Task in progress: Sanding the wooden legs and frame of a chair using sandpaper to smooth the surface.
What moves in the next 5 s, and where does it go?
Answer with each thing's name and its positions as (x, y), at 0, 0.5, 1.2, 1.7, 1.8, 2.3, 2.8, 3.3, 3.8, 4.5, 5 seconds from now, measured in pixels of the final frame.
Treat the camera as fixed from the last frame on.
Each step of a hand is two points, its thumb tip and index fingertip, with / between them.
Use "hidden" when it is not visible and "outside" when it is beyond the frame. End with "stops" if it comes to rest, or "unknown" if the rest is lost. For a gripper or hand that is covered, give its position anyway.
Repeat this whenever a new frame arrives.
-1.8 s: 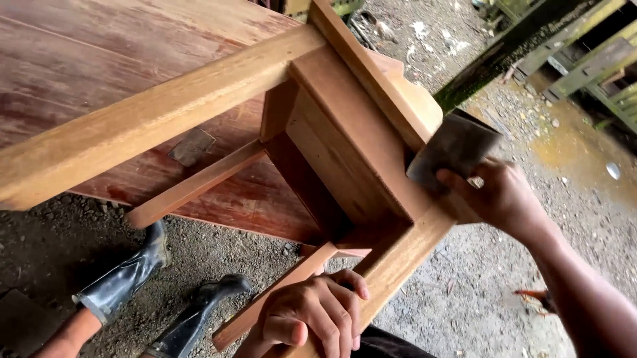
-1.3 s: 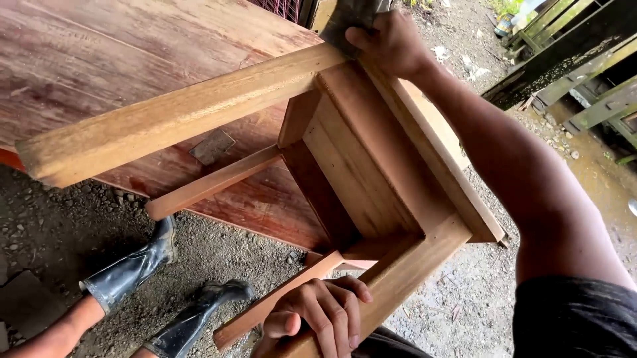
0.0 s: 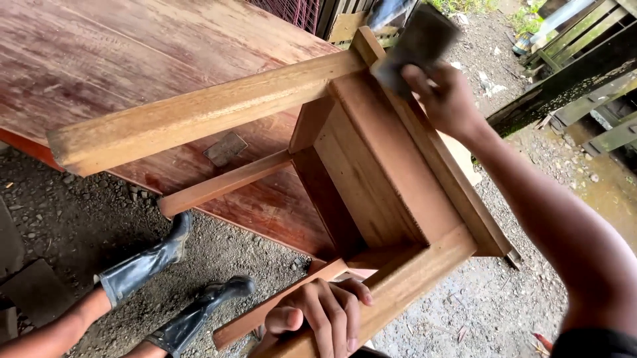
wooden chair: (393, 159) (389, 157) (397, 150) (405, 152) (408, 148) (410, 148) (408, 150) (410, 148) (408, 148) (402, 153) (400, 155)
folded dark gray sandpaper: (416, 50) (479, 164) (447, 178) (442, 160) (446, 161) (468, 194) (487, 234) (485, 231) (505, 186) (487, 208) (472, 211)
left hand: (297, 315)/outside (370, 314)/(380, 347) (370, 313)/(378, 341) (373, 313)/(382, 346) (374, 311)/(381, 345) (381, 314)/(385, 348) (379, 313)/(382, 346) (379, 313)/(382, 344) (367, 299)/(379, 336) (385, 355)/(374, 293) (383, 348)/(373, 298)
right hand: (409, 70)/(405, 80) (470, 189)/(483, 202) (450, 203)/(486, 205) (446, 183)/(483, 188) (448, 186)/(484, 190) (470, 217)/(499, 221) (488, 244)/(512, 247) (489, 244)/(512, 250) (503, 208)/(529, 221) (494, 224)/(517, 218) (492, 223)/(503, 209)

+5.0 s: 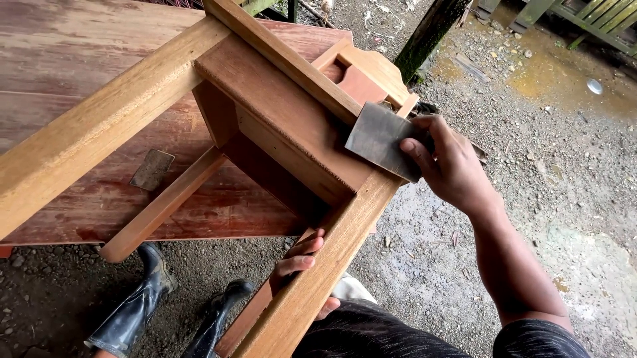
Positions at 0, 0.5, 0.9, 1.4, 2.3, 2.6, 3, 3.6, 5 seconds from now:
wooden chair: (289, 114) (289, 114) (290, 114) (290, 113) (288, 111) (288, 112) (284, 111) (282, 112) (272, 128)
folded dark gray sandpaper: (386, 141) (413, 117) (387, 135) (390, 140) (402, 146) (388, 136) (392, 145) (384, 136) (232, 14)
left hand: (337, 304)/(311, 264) (336, 300)/(313, 265) (337, 298)/(313, 264) (337, 297)/(313, 267) (336, 308)/(314, 265) (336, 309)/(313, 263) (332, 310)/(311, 261) (332, 310)/(308, 259) (308, 308)/(298, 259)
right hand: (406, 146)/(414, 128) (416, 137)/(440, 129) (397, 152)/(422, 133) (398, 160)/(425, 133) (410, 166)/(441, 145) (397, 157)/(424, 135) (399, 161)/(426, 151) (394, 157)/(421, 150) (256, 37)/(278, 14)

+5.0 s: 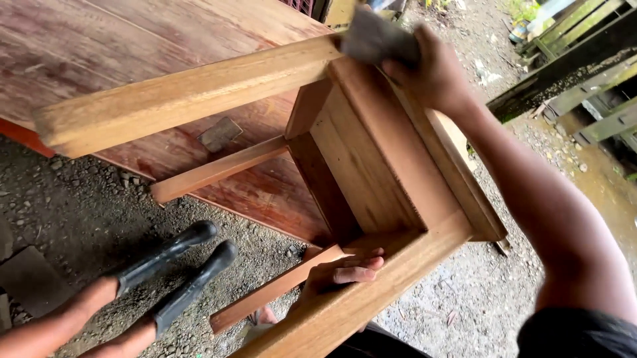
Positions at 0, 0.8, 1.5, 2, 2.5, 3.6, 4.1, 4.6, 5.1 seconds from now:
wooden chair: (390, 149) (397, 155) (418, 147) (417, 156) (417, 156) (428, 181) (427, 184) (440, 167) (434, 176)
folded dark gray sandpaper: (378, 40) (371, 23) (467, 240) (373, 277) (378, 249) (365, 222) (342, 217) (356, 231) (392, 220)
left hand: (367, 326)/(372, 275) (322, 324)/(375, 281) (368, 312)/(368, 268) (481, 314)/(456, 268) (487, 285)/(484, 253) (449, 260)/(412, 254) (450, 261)/(407, 252) (465, 277)/(416, 259) (454, 272)/(402, 251)
right hand: (389, 65)/(419, 54) (378, 53)/(402, 48) (510, 253)/(519, 247) (443, 290)/(444, 278) (433, 280)/(457, 261) (411, 255)/(440, 238) (405, 245)/(420, 231) (390, 255)/(402, 240) (453, 259)/(466, 230)

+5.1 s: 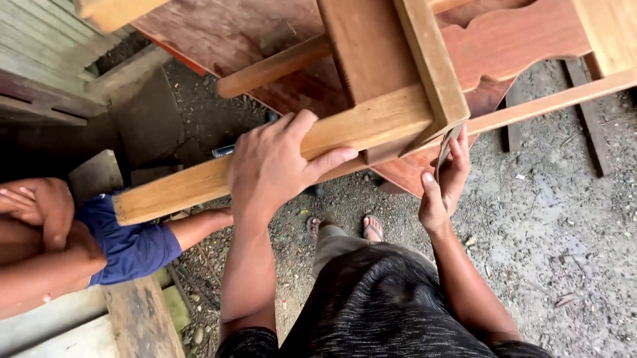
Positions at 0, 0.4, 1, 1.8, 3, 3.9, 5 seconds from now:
wooden chair: (373, 45) (375, 62) outside (316, 3) (239, 7) (246, 24) (408, 112)
folded dark gray sandpaper: (447, 147) (468, 133) (461, 154) hidden (296, 96) stops
small brown sandpaper piece: (278, 39) (278, 39) (278, 39) (278, 39) (261, 55) (219, 70) (393, 203)
left hand: (353, 162)/(312, 134) (352, 158)/(312, 134) (354, 159)/(308, 140) (265, 191)/(264, 183) (257, 45)/(262, 40) (197, 78)/(203, 72) (393, 212)/(390, 189)
right hand: (427, 173)/(456, 138) (422, 168)/(448, 140) (447, 165)/(459, 144) (317, 223)/(317, 212) (166, 144)/(189, 150) (169, 159)/(196, 154) (395, 234)/(402, 204)

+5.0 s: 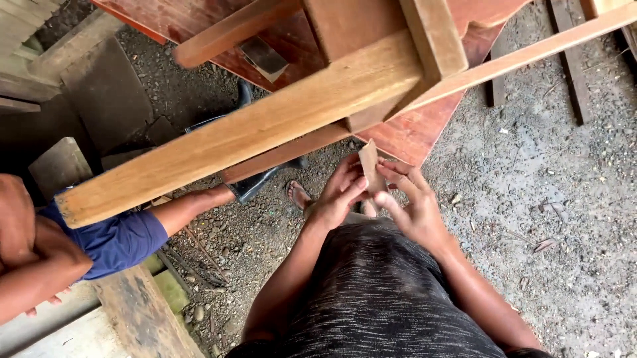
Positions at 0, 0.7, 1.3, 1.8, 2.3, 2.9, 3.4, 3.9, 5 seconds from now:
small brown sandpaper piece: (371, 167) (444, 159) (477, 203) (432, 210) (414, 205) (433, 212) (423, 206) (429, 226) (407, 136)
left hand: (371, 177)/(368, 152) (383, 174)/(379, 162) (355, 184)/(355, 179) (439, 233)/(429, 175) (399, 209)/(394, 152) (389, 195)/(393, 185) (362, 194)/(377, 163) (377, 184)/(382, 157) (294, 19)/outside
right hand: (374, 199)/(380, 168) (442, 174)/(439, 182) (456, 212)/(452, 216) (406, 207)/(414, 214) (417, 185)/(414, 190) (447, 173)/(410, 208) (421, 184)/(421, 186) (403, 202)/(397, 189) (372, 123)/(393, 100)

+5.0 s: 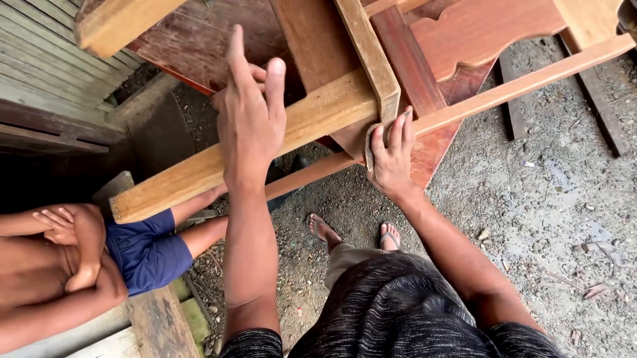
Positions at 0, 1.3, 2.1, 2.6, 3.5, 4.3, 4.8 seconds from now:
wooden chair: (323, 55) (319, 25) (318, 48) (322, 52) (309, 49) (308, 41) (307, 34)
small brown sandpaper piece: (372, 147) (373, 149) (398, 143) (400, 128) (400, 135) (416, 108) (403, 126)
left hand: (275, 64)/(236, 29) (297, 68)/(286, 65) (289, 72)/(281, 84) (290, 74)/(281, 96) (288, 74)/(277, 96) (293, 75)/(280, 88) (293, 74)/(280, 88)
right hand: (364, 147)/(377, 126) (365, 157)/(371, 133) (388, 136)/(420, 117) (378, 131)/(406, 113) (382, 116)/(408, 126) (382, 127)/(407, 141) (383, 117)/(411, 131)

